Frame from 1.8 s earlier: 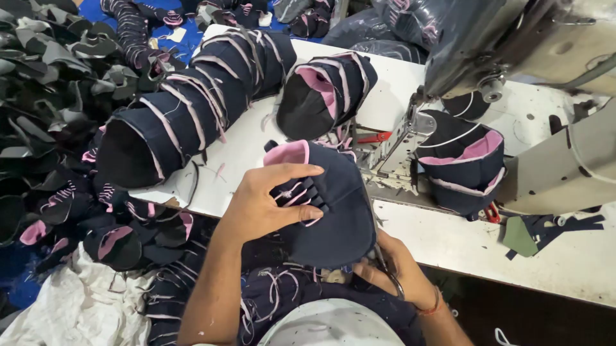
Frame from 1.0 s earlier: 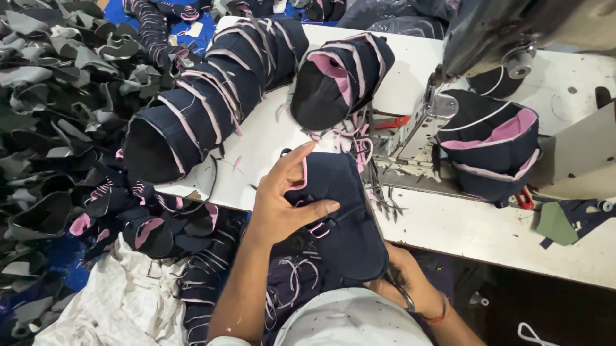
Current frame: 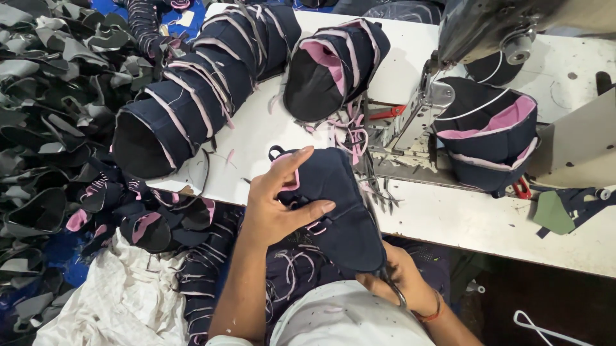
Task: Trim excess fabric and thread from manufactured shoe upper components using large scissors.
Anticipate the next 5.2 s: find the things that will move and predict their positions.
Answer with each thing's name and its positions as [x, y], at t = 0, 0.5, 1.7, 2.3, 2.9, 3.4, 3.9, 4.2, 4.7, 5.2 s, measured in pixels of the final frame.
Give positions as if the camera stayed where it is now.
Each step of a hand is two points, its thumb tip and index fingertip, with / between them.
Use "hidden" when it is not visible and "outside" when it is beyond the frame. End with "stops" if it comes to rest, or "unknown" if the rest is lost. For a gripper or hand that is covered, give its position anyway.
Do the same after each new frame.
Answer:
large metal scissors: [387, 267] [386, 260] [424, 207] [388, 208] [392, 205] [402, 206] [364, 229] [351, 245] [377, 194] [415, 192]
navy shoe upper with pink lining: [333, 210] [339, 216] [353, 163] [341, 154] [338, 157] [307, 184] [296, 191] [286, 189] [244, 306] hidden
left hand: [331, 207]/[310, 150] [336, 217]/[322, 161] [332, 201]/[316, 159] [334, 198]/[306, 166] [339, 205]/[307, 175] [285, 186]/[295, 168] [252, 178]/[268, 158] [246, 196]/[222, 178] [233, 306]/[219, 299] [162, 157]/[152, 158]
right hand: [364, 279]/[354, 256] [360, 278]/[357, 227] [386, 230]/[394, 211] [365, 226]/[388, 213] [371, 220]/[384, 214] [368, 233]/[378, 211] [353, 248]/[369, 225] [343, 248]/[348, 229] [372, 223]/[375, 211] [400, 216]/[402, 202]

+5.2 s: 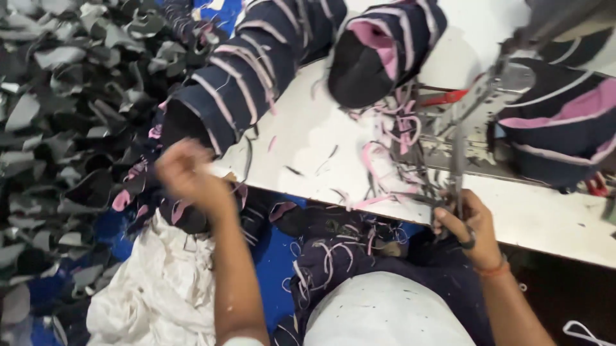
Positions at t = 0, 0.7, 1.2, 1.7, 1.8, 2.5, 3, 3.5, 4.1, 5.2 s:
large metal scissors: [455, 187] [441, 187] [482, 144] [464, 123] [445, 140] [466, 150] [420, 163] [379, 240] [384, 232] [402, 247]
navy shoe upper with pink lining: [368, 62] [380, 67] [413, 42] [414, 170] [399, 169] [416, 213] [331, 188] [273, 167] [277, 187] [281, 198]
left hand: [197, 148]/[188, 148] [362, 73]/[345, 59] [372, 49]/[365, 21] [416, 170]/[428, 125] [437, 289]/[490, 259] [369, 169]/[376, 135] [353, 137]/[368, 116] [307, 92]/[321, 74] [323, 116]/[326, 82] [348, 182]/[364, 132]
right hand: [438, 212]/[440, 198] [430, 210]/[427, 201] [437, 158]/[476, 130] [428, 148]/[452, 134] [421, 163]/[437, 143] [434, 189]/[445, 164] [389, 199]/[396, 172] [427, 275]/[362, 269] [404, 279]/[372, 256] [427, 283]/[385, 266]

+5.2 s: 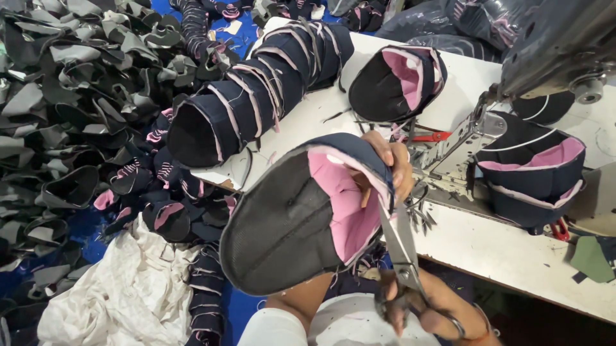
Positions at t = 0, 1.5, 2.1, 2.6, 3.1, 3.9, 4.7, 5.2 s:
large metal scissors: [407, 274] [403, 276] [400, 282] [399, 276] [410, 273] [422, 258] [414, 265] [426, 272]
navy shoe upper with pink lining: [310, 211] [333, 242] [280, 208] [291, 212] [300, 217] [332, 192] [330, 196] [335, 208]
left hand: [363, 206]/[386, 161] [353, 193]/[368, 171] [330, 175]/[365, 177] [350, 185]/[375, 193] [357, 196]/[384, 198] [371, 191]/[392, 198] [326, 269]/[340, 266] [323, 276]/[335, 269]
right hand: [431, 311]/[387, 292] [406, 319]/[396, 304] [419, 329]/[395, 319] [404, 322]/[391, 304] [415, 313]/[404, 303] [470, 293]/[413, 292] [457, 303]/[407, 297] [444, 326]/[412, 305]

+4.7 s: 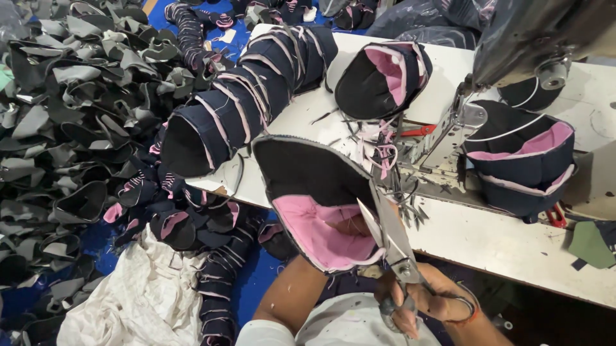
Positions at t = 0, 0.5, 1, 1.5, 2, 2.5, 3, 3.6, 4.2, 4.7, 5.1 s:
large metal scissors: [404, 267] [417, 273] [415, 260] [407, 273] [451, 271] [486, 213] [469, 227] [426, 250] [423, 259] [418, 258] [429, 240]
navy shoe upper with pink lining: [322, 202] [328, 213] [334, 198] [333, 199] [360, 206] [418, 220] [413, 216] [369, 197] [368, 203] [368, 202] [353, 192]
left hand: [322, 274]/[335, 271] [319, 281]/[331, 274] [317, 280]/[326, 269] [360, 186]/[369, 170] [350, 180]/[356, 160] [369, 184]/[380, 169] [394, 232]/[402, 166] [372, 211]/[341, 144] [369, 216]/[344, 144] [371, 216]/[341, 145] [351, 197]/[306, 143]
right hand: [447, 303]/[400, 300] [435, 328]/[406, 307] [434, 303]/[412, 292] [467, 312]/[395, 304] [463, 336]/[423, 289] [427, 236]/[442, 204] [411, 241]/[433, 206] [422, 293]/[400, 250] [416, 301]/[403, 261] [390, 279]/[398, 274] [393, 268]/[401, 246]

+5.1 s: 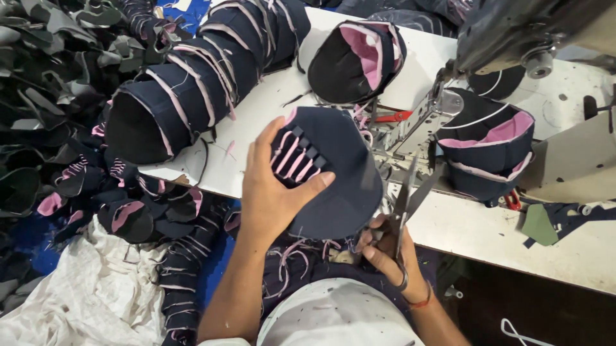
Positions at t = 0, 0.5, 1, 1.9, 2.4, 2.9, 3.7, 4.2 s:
large metal scissors: [400, 219] [386, 232] [390, 244] [381, 242] [415, 184] [398, 211] [392, 225] [382, 236]
navy shoe upper with pink lining: [329, 173] [336, 174] [340, 187] [337, 179] [360, 184] [334, 170] [335, 175] [337, 182]
left hand: [328, 178]/[278, 120] [336, 178]/[289, 122] [343, 197]/[309, 127] [341, 195]/[291, 134] [355, 203]/[317, 140] [327, 181]/[278, 138] [325, 186]/[284, 137] [327, 190]/[289, 140]
right hand: [367, 248]/[374, 226] [363, 263]/[368, 249] [363, 257]/[358, 222] [357, 250]/[356, 223] [375, 227]/[375, 201] [390, 258]/[370, 222] [371, 257]/[380, 249] [362, 260]/[367, 245]

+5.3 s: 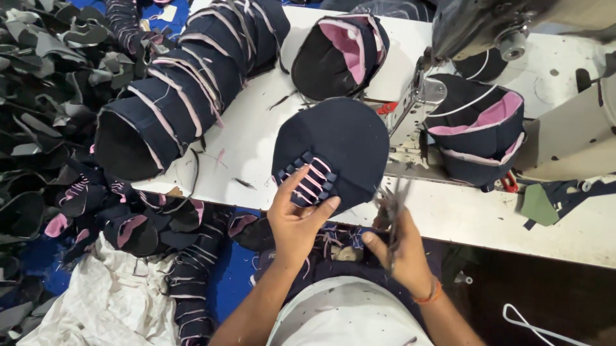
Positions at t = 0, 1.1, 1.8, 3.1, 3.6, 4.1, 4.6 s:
large metal scissors: [394, 216] [379, 212] [385, 216] [352, 170] [390, 182] [373, 187] [375, 179]
navy shoe upper with pink lining: [332, 156] [335, 161] [333, 163] [216, 260] hidden hidden hidden
short stack of navy shoe uppers: [340, 56] [340, 56] [340, 56] [340, 56] [340, 56] [335, 58] [296, 100]
left hand: [333, 202]/[308, 170] [334, 194]/[311, 164] [330, 192]/[309, 165] [193, 257]/[197, 252] [170, 198]/[167, 196] [336, 66]/[334, 57] [298, 124]/[287, 103]
right hand: [365, 233]/[383, 203] [364, 224]/[385, 202] [361, 226]/[381, 217] [333, 205]/[339, 179] [363, 206]/[369, 185] [353, 210]/[354, 188] [356, 204]/[355, 185]

